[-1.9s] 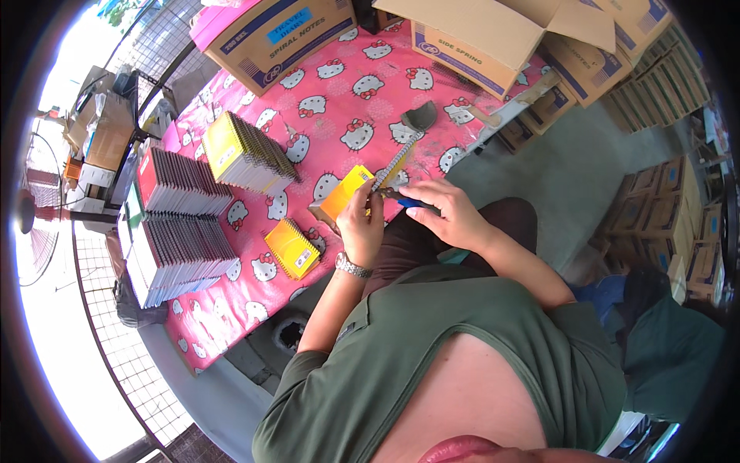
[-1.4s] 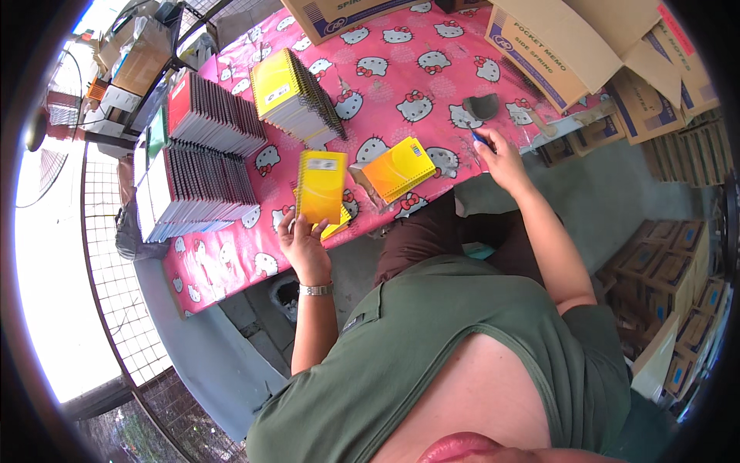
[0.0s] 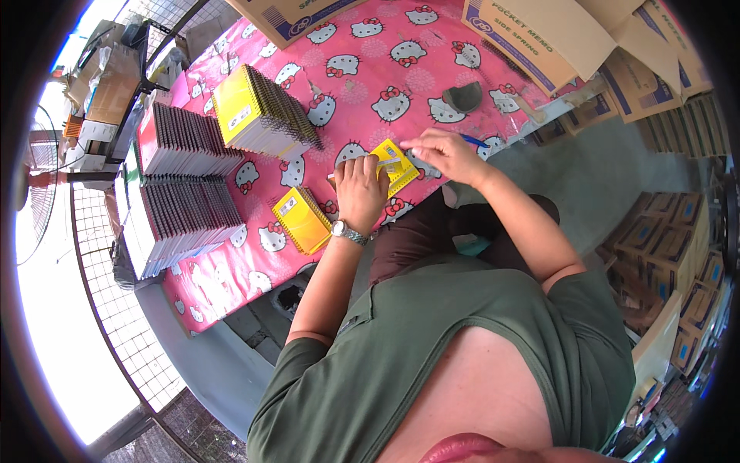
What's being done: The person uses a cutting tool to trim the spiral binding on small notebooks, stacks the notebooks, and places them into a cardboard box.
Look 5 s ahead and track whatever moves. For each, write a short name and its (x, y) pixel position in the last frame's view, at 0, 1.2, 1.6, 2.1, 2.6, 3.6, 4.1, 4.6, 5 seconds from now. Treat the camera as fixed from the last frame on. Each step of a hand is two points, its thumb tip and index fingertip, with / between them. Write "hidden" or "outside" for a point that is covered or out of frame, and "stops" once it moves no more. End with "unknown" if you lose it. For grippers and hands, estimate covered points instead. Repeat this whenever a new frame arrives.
dark grey rubber pad: (462, 97) (462, 97) (462, 97) (462, 97) (456, 98) (398, 161) (404, 163) (396, 151) (383, 150)
small yellow notebook: (370, 170) (371, 169) (370, 167) (378, 170) (376, 171) (382, 175) (387, 178) (377, 177) (374, 176)
left hand: (380, 169)/(376, 159) (391, 171)/(385, 158) (396, 169)/(391, 155) (383, 165)/(378, 150) (376, 165)/(373, 158) (379, 181)/(366, 165) (379, 181)/(369, 168) (367, 182)/(360, 165) (360, 180)/(353, 167)
right hand: (422, 152)/(406, 146) (414, 166)/(404, 152) (412, 155)/(406, 140) (559, 203)/(560, 195) (458, 110)/(461, 92) (390, 176)/(376, 164) (407, 173)/(389, 166) (397, 167)/(381, 157) (387, 172)/(369, 162)

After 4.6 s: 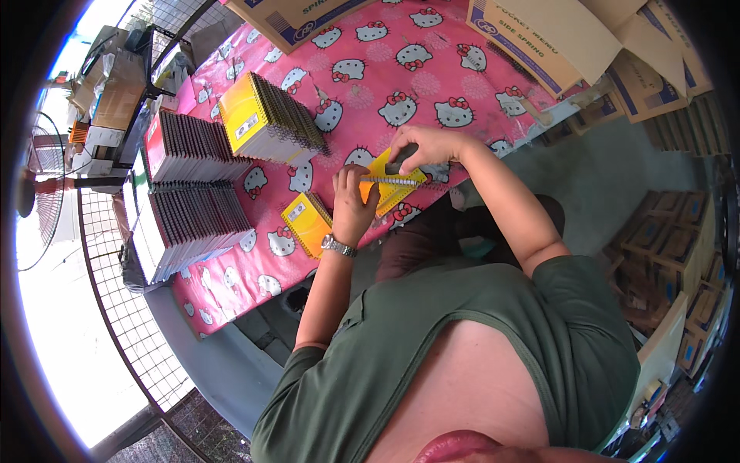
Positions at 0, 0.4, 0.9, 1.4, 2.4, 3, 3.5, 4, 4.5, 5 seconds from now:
blue-handled cutting pliers: (470, 147) (470, 147) (455, 153) (382, 206) (457, 146) (473, 145) stops
dark grey rubber pad: (401, 159) (388, 158) (419, 112) (419, 112) (419, 112) (419, 112) (419, 112) (419, 112) (402, 150) (411, 169)
small yellow notebook: (383, 184) (380, 183) (379, 178) (381, 170) (311, 227) (305, 226) stops
small yellow notebook: (390, 185) (390, 185) (390, 185) (390, 185) (390, 185) (381, 175) (371, 179) (373, 179) (372, 183) (378, 184)
left hand: (373, 188)/(366, 172) (366, 186)/(359, 173) (354, 183)/(349, 177) (356, 188)/(352, 178) (292, 209)/(293, 198) (394, 199)/(396, 185) (388, 180)/(384, 169) (396, 183)/(393, 170) (384, 188)/(376, 174) (391, 191)/(382, 175)
right hand: (403, 174)/(386, 164) (393, 180)/(375, 169) (446, 147)/(452, 115) (397, 217)/(386, 182) (454, 156)/(451, 130) (458, 104)/(446, 90) (421, 166)/(412, 159) (414, 174)/(407, 158) (410, 162)/(398, 149) (417, 174)/(402, 165)

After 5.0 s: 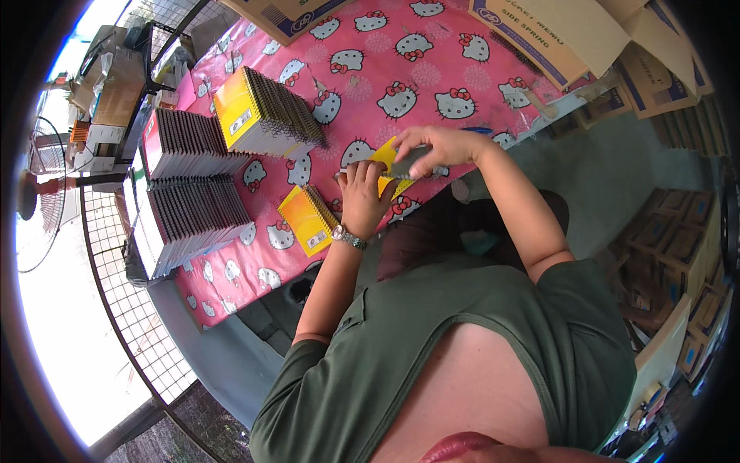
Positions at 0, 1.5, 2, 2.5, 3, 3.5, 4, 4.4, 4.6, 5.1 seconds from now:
blue-handled cutting pliers: (476, 132) (476, 132) (476, 132) (379, 195) (365, 212) (340, 224) (328, 237) (407, 163) (441, 150) (470, 145)
dark grey rubber pad: (409, 162) (381, 167) (412, 95) (416, 105) stops
small yellow notebook: (376, 177) (386, 177) (378, 169) (374, 158) (375, 159) (318, 189) (335, 171) (302, 220) stops
left hand: (390, 183)/(381, 168) (360, 179)/(355, 171) (357, 175)/(352, 168) (352, 176)/(347, 167) (349, 183)/(346, 172) (309, 221)/(304, 216) (325, 213)/(321, 202) (299, 241)/(297, 241) (300, 244)/(295, 252) (378, 194)/(372, 181)
right hand: (416, 167)/(400, 157) (394, 169)/(390, 160) (416, 121)/(412, 106) (400, 202)/(396, 172) (370, 206)/(366, 198) (386, 220)/(374, 189) (363, 235)/(351, 210) (433, 161)/(430, 137) (457, 141)/(459, 121) (496, 63)/(499, 48)

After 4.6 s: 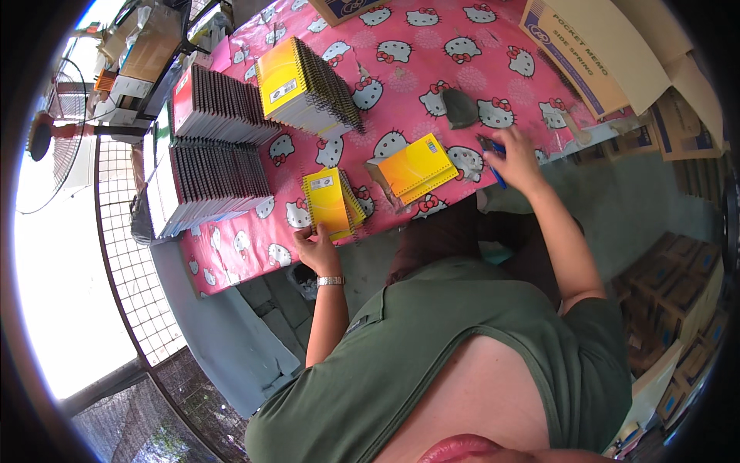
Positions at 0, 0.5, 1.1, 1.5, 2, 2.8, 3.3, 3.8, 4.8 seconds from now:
blue-handled cutting pliers: (493, 156) (526, 157) (526, 157) (526, 157) (526, 157) (526, 157) (526, 157) (503, 172) (457, 200)
dark grey rubber pad: (459, 108) (459, 108) (459, 108) (459, 108) (459, 108) (443, 171) (446, 148) (425, 158) (440, 104)
small yellow notebook: (414, 166) (422, 160) (408, 159) (410, 164) (412, 165) (412, 169) (421, 171) (420, 171) (422, 151)
left hand: (318, 224)/(311, 231) (407, 188)/(404, 174) (410, 167)/(411, 153) (421, 167)/(417, 158) (428, 170)/(428, 154) (415, 177)/(412, 162) (403, 174)/(401, 158) (399, 170)/(396, 158) (392, 175)/(393, 162)
right hand: (493, 150)/(498, 131) (541, 82)/(546, 69) (530, 89)/(530, 81) (458, 158)/(445, 151) (457, 165)/(444, 147) (450, 167)/(434, 159) (439, 164)/(433, 158) (433, 166)/(421, 164) (432, 217)/(435, 184)

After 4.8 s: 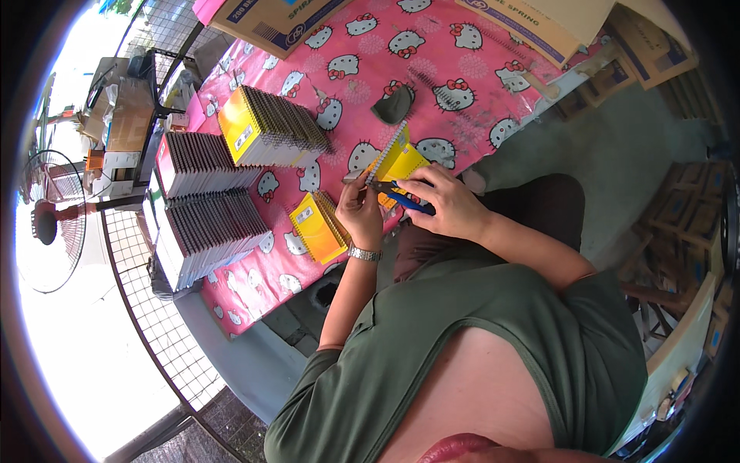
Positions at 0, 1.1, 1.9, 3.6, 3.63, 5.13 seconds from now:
blue-handled cutting pliers: (401, 197) (495, 100) stops
dark grey rubber pad: (393, 105) (393, 105) (393, 105) (442, 160) (443, 168) (419, 106)
small yellow notebook: (387, 156) (315, 229) stops
small yellow notebook: (401, 171) (395, 170) (384, 167) (400, 171) (401, 171) (407, 163)
left hand: (369, 186)/(366, 174) (417, 203)/(413, 190) (402, 173)/(398, 164) (417, 180)/(410, 167) (418, 180)/(412, 167) (388, 169)/(383, 161)
right hand: (411, 216)/(404, 184) (454, 101)/(445, 84) (425, 161)/(410, 155) (449, 175)/(429, 161) (450, 178)/(429, 163) (413, 119)/(404, 90)

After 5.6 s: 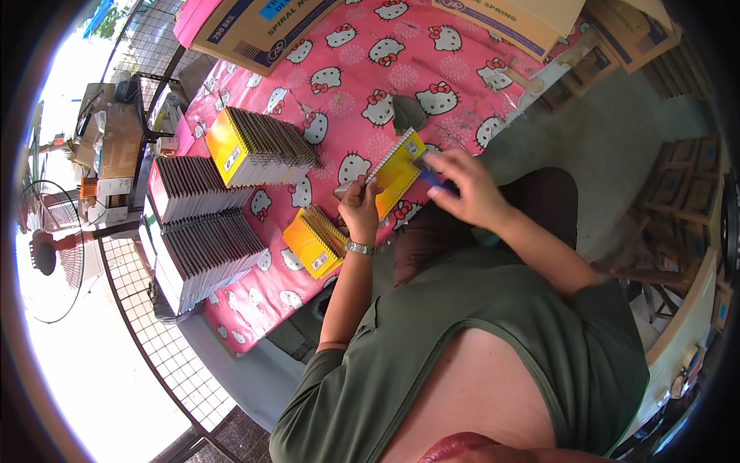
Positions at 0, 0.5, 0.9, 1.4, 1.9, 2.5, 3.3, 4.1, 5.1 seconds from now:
blue-handled cutting pliers: (431, 178) (404, 211) (464, 119) stops
small yellow notebook: (394, 170) (382, 170) (306, 250) (311, 242) stops
small yellow notebook: (398, 169) (398, 169) (398, 169) (408, 180) (404, 170) (397, 165) (396, 167) (393, 173) (394, 173)
left hand: (372, 181)/(369, 176) (363, 196)/(358, 185) (307, 277)/(301, 281) (419, 215)/(406, 184) (399, 178)/(399, 164) (401, 182)/(395, 171) (397, 180)/(391, 171) (400, 183)/(399, 170) (393, 189)/(388, 175)
right hand: (435, 195)/(431, 160) (403, 209)/(394, 199) (437, 98)/(437, 74) (466, 77)/(462, 62) (418, 200)/(418, 165) (427, 177)/(416, 168) (423, 180)/(407, 171) (422, 177)/(416, 170) (410, 139)/(399, 125)

